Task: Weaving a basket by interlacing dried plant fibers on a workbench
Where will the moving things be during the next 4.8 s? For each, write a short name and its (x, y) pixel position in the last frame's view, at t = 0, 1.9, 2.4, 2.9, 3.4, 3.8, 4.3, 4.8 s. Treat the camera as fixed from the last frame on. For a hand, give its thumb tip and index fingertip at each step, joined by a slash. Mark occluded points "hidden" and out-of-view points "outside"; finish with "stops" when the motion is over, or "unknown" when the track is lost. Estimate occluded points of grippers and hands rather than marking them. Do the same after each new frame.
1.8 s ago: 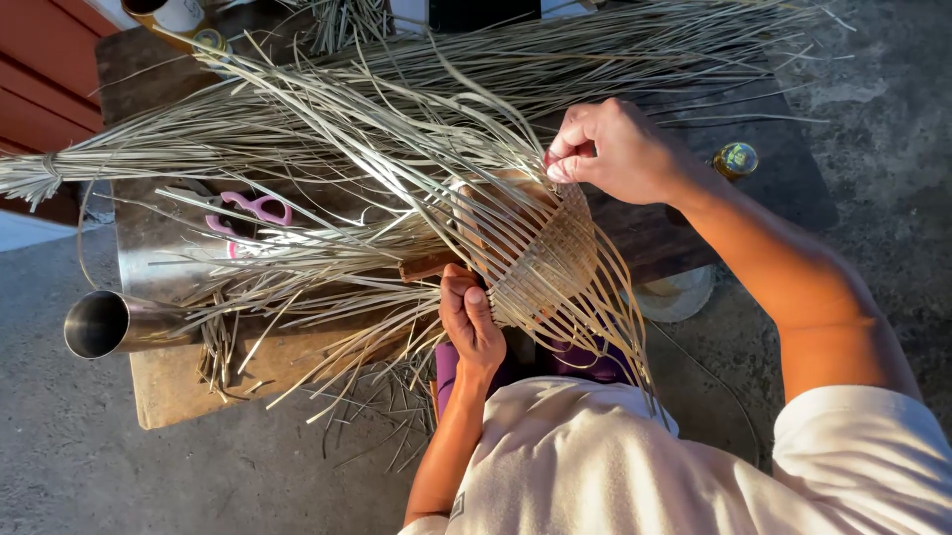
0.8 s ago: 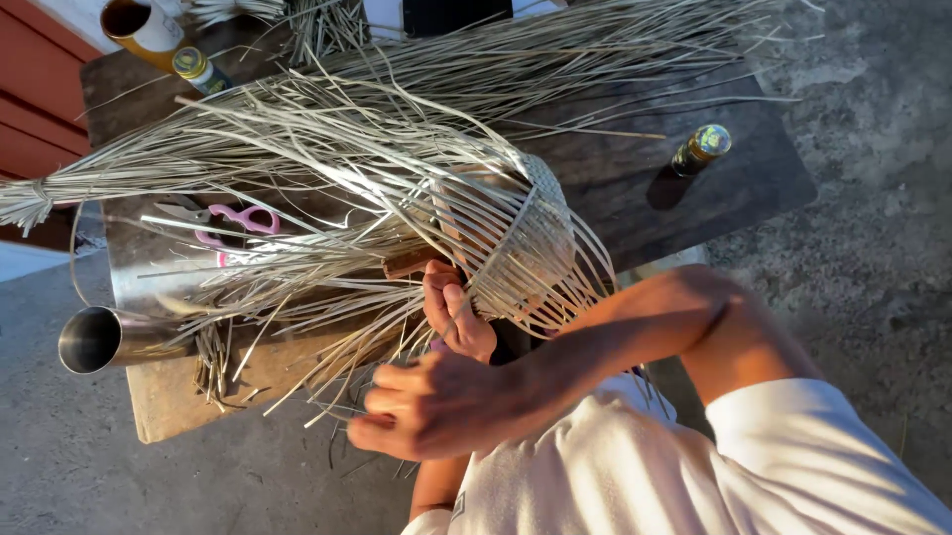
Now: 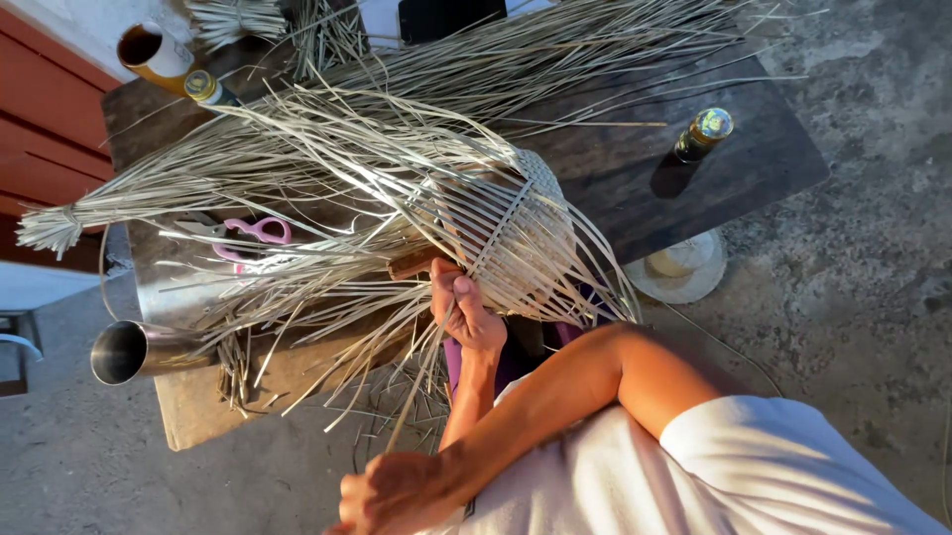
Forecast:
partly woven basket on wooden mold: (513, 238) (492, 237) (492, 237) (492, 237) (508, 232) (512, 231) (515, 230) (517, 237)

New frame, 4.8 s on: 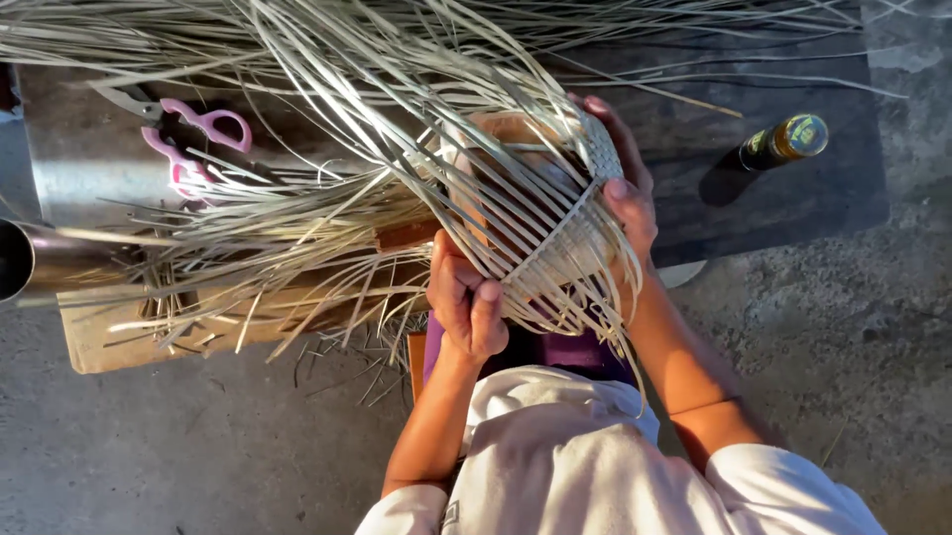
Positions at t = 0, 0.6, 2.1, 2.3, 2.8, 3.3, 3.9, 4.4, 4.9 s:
partly woven basket on wooden mold: (541, 217) (541, 214) (534, 208) (535, 205) (523, 203) (518, 201) (518, 188) (508, 193) (519, 200)
left hand: (489, 293)/(483, 299) (477, 286)/(474, 307) (474, 300)/(477, 296) (472, 298)/(465, 283) (472, 290)/(471, 283) (489, 279)/(472, 276) (483, 292)/(464, 281) (485, 279)/(468, 264) (483, 279)/(454, 232)
right hand: (616, 180)/(591, 94) (606, 199)/(592, 115) (465, 273)/(487, 260) (448, 260)/(477, 267) (523, 353)/(518, 378) (706, 315)/(713, 311) (475, 316)/(471, 291) (340, 68)/(375, 29) (600, 233)/(611, 121)

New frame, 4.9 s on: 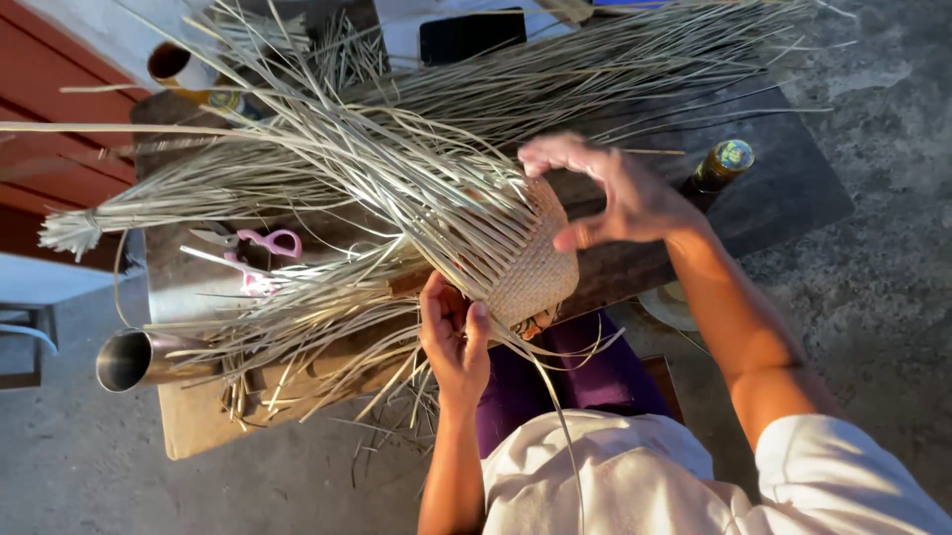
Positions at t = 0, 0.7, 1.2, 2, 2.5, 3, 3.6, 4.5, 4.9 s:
left hand: (477, 305)/(452, 275) (481, 318)/(461, 308) (469, 313)/(472, 325) (461, 310)/(471, 318) (468, 318)/(472, 324) (467, 317)/(472, 322) (471, 320)/(475, 326) stops
right hand: (548, 248)/(537, 171) (520, 233)/(544, 199) (522, 232)/(547, 199) (559, 249)/(545, 197) (551, 246)/(537, 194) (548, 246)/(531, 190) (555, 265)/(544, 165) (526, 246)/(537, 189) (540, 260)/(537, 187)

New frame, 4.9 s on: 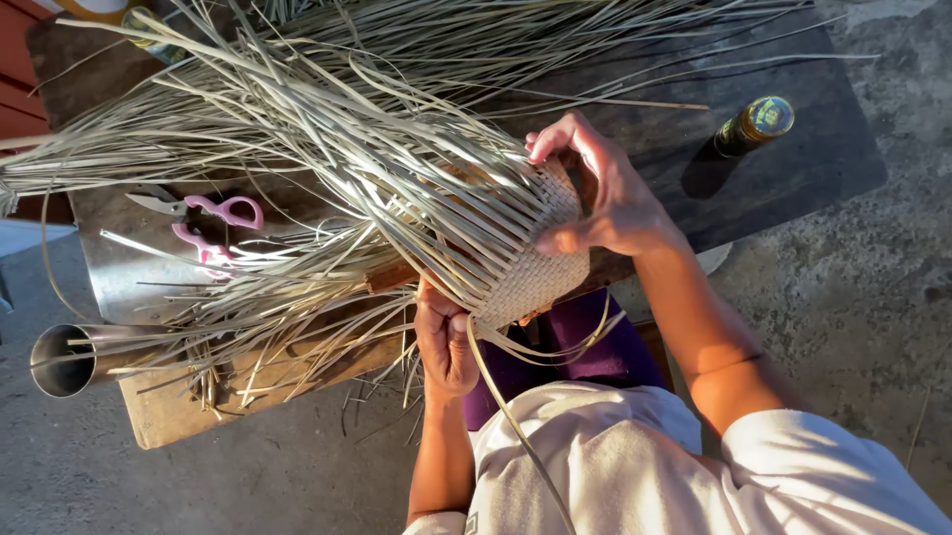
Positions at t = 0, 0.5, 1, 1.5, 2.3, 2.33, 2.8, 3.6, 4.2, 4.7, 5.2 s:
partly woven basket on wooden mold: (522, 242) (519, 244) (519, 243) (486, 265) (493, 271) (495, 272) (511, 263) (508, 221) (501, 239) (499, 247) (495, 250)
left hand: (458, 328)/(466, 325) (455, 324)/(463, 325) (456, 323)/(464, 322) (431, 351)/(446, 330) (433, 343)/(450, 318) (433, 346)/(451, 319) (445, 328)/(453, 303) (451, 304)/(449, 310) (454, 303)/(432, 263) (452, 304)/(418, 237) (459, 309)/(438, 272)
right hand: (538, 254)/(536, 162) (530, 251)/(531, 161) (520, 254)/(524, 158) (543, 287)/(516, 172) (516, 260)/(520, 166) (514, 261)/(519, 167) (510, 430)/(456, 371) (492, 331)/(482, 327) (521, 166)/(552, 177) (450, 238)/(479, 179) (465, 270)/(451, 171)

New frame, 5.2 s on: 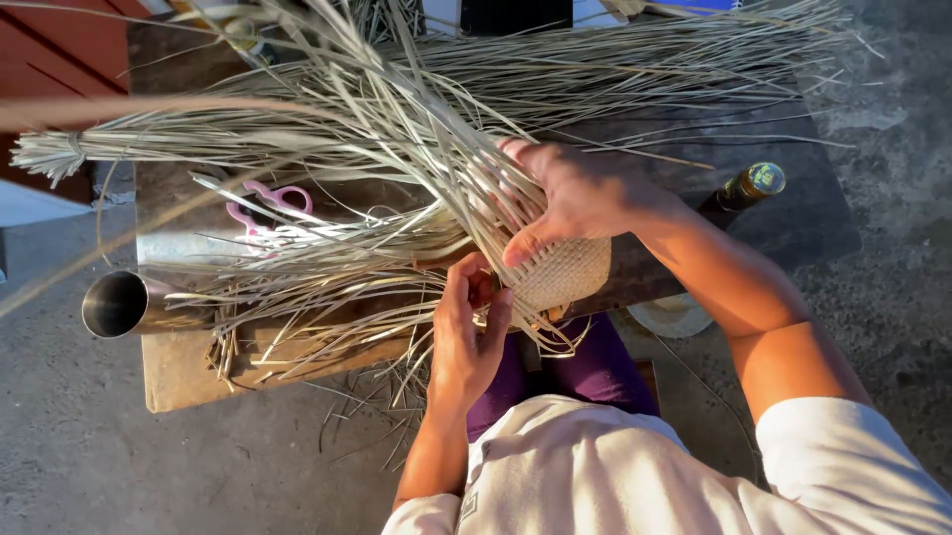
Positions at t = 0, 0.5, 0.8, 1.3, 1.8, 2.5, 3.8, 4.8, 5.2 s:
partly woven basket on wooden mold: (544, 250) (543, 250) (542, 248) (543, 249) (533, 251) (544, 236) (541, 226) (543, 226) (535, 224)
left hand: (508, 294)/(493, 262) (505, 289)/(496, 271) (506, 289)/(495, 270) (504, 290)/(494, 267) (502, 292)/(496, 265) (501, 290)/(497, 261) (509, 290)/(498, 263) (509, 286)/(501, 291) (507, 291)/(498, 293)
right hand: (517, 262)/(512, 182) (512, 249)/(535, 169) (529, 254)/(535, 185) (465, 249)/(475, 116) (591, 227)/(586, 63) (727, 332)/(721, 329) (613, 400)/(569, 298) (774, 189)/(794, 175) (618, 227)/(577, 203)

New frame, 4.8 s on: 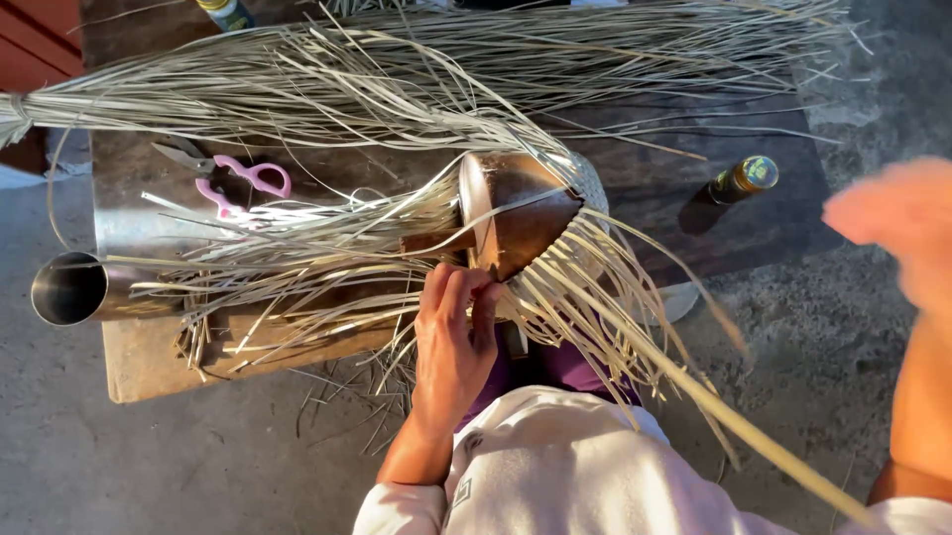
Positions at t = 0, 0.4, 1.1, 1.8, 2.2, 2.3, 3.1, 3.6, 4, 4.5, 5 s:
left hand: (499, 286)/(490, 291) (497, 290)/(487, 293) (499, 293)/(486, 287) (512, 288)/(493, 286) (497, 287)/(482, 298) (502, 285)/(481, 293) (505, 279)/(483, 284) (508, 280)/(484, 279) (514, 267)/(481, 247) (529, 266)/(504, 247) (542, 254)/(510, 243)
right hand: (769, 190)/(790, 176) (611, 224)/(570, 200) (522, 301)/(506, 308) (517, 302)/(526, 302) (510, 272)/(506, 271) (518, 289)/(523, 292) (527, 292)/(535, 291) (510, 254)/(510, 255) (540, 277)/(546, 277) (518, 253)/(521, 242) (550, 275)/(561, 269)

